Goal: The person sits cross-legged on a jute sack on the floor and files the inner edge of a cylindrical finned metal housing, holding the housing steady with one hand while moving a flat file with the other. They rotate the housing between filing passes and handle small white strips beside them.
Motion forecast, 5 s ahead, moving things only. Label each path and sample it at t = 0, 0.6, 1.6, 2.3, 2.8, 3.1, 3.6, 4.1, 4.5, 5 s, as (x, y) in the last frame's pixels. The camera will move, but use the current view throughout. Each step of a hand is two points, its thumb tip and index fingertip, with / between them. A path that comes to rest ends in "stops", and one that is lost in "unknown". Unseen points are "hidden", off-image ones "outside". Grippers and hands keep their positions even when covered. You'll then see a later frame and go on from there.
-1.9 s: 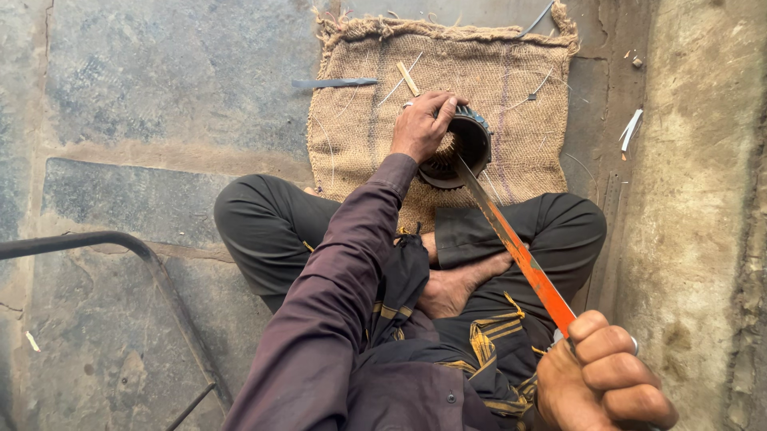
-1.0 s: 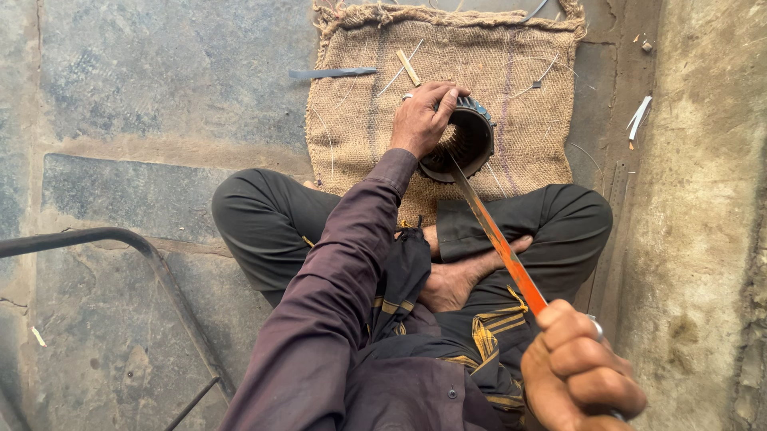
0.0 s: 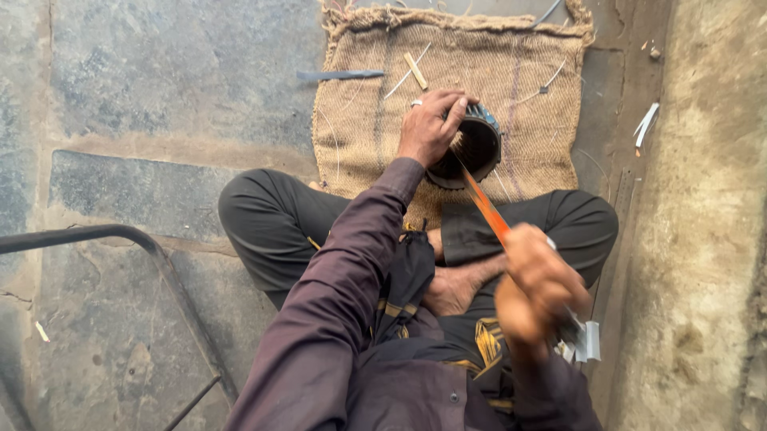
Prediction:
long flat orange file blade: (497, 225) (498, 222) (512, 265) (511, 266) (514, 270) (510, 264) (507, 256) (506, 259) (509, 255) (501, 240)
right hand: (561, 298)/(530, 298) (568, 287)/(536, 294) (552, 328)/(535, 318) (561, 329)/(535, 319) (575, 349)/(544, 328) (549, 318)/(535, 321) (565, 330)/(536, 323) (549, 313)/(527, 307) (530, 309)/(521, 310) (519, 307)/(528, 298)

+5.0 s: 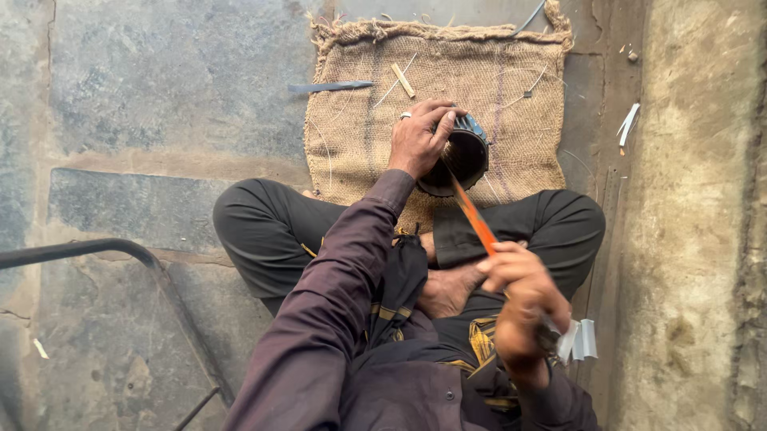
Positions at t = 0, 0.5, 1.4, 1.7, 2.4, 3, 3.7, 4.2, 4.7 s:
finned cylindrical metal housing: (452, 153) (452, 154) (450, 153) (450, 154) (437, 123) stops
long flat orange file blade: (487, 238) (489, 251) (486, 236) (493, 252) (484, 200) (470, 203) (469, 204) (474, 125) (477, 13)
left hand: (450, 115)/(457, 113) (451, 118)/(459, 115) (466, 143)/(460, 116) (468, 155)/(463, 120) (432, 92)/(406, 73) (396, 132)/(376, 156) (407, 110)/(389, 132) (416, 109)/(391, 130) (402, 125)/(387, 128)
right hand: (506, 303)/(515, 293) (515, 295)/(506, 293) (537, 306)/(514, 299) (546, 327)/(524, 331) (526, 252)/(507, 265) (512, 263)/(497, 276) (500, 263)/(488, 273) (496, 91)/(493, 104) outside

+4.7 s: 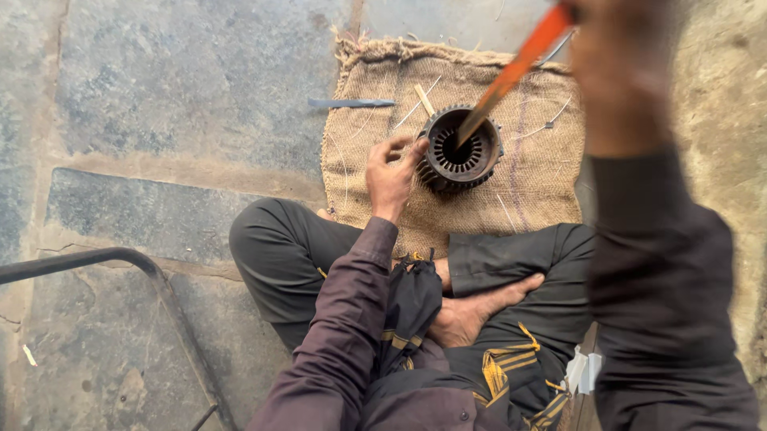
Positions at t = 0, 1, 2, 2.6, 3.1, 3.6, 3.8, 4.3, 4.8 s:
finned cylindrical metal housing: (459, 148) (460, 147) (479, 184) stops
long flat orange file blade: (527, 57) (576, 109) (522, 347) (518, 335) (512, 298) (520, 287) (525, 272) (508, 295) (527, 340)
left hand: (424, 148)/(406, 149) (438, 130)/(429, 107) (450, 195)/(461, 155) (517, 165)/(505, 154) (503, 157)/(499, 150) (507, 158)/(502, 151) (505, 153)/(501, 147) (500, 142)/(496, 141) (498, 144)/(496, 143)
right hand: outside/(596, 13) outside/(656, 98) outside (552, 429)/(521, 414) (540, 370)/(512, 367) (562, 357)/(530, 350) (580, 337)/(542, 325) (534, 387)/(513, 367) outside/(539, 410)

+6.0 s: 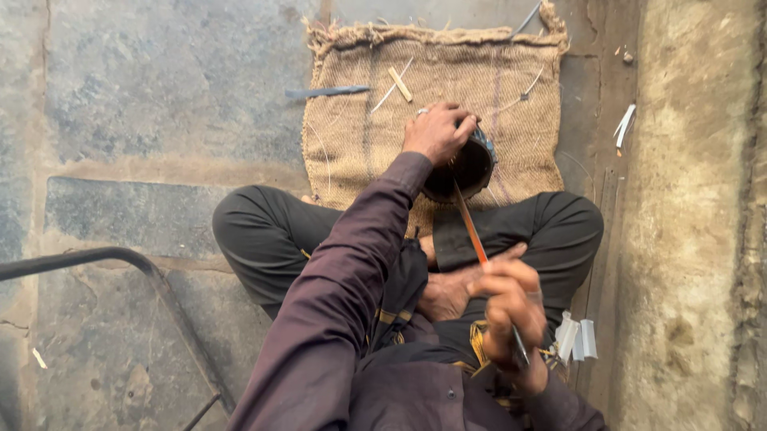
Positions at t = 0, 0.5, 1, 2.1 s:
right hand: (498, 314)/(496, 321) (507, 309)/(500, 314) (498, 308)/(490, 310) (468, 318)/(477, 312)

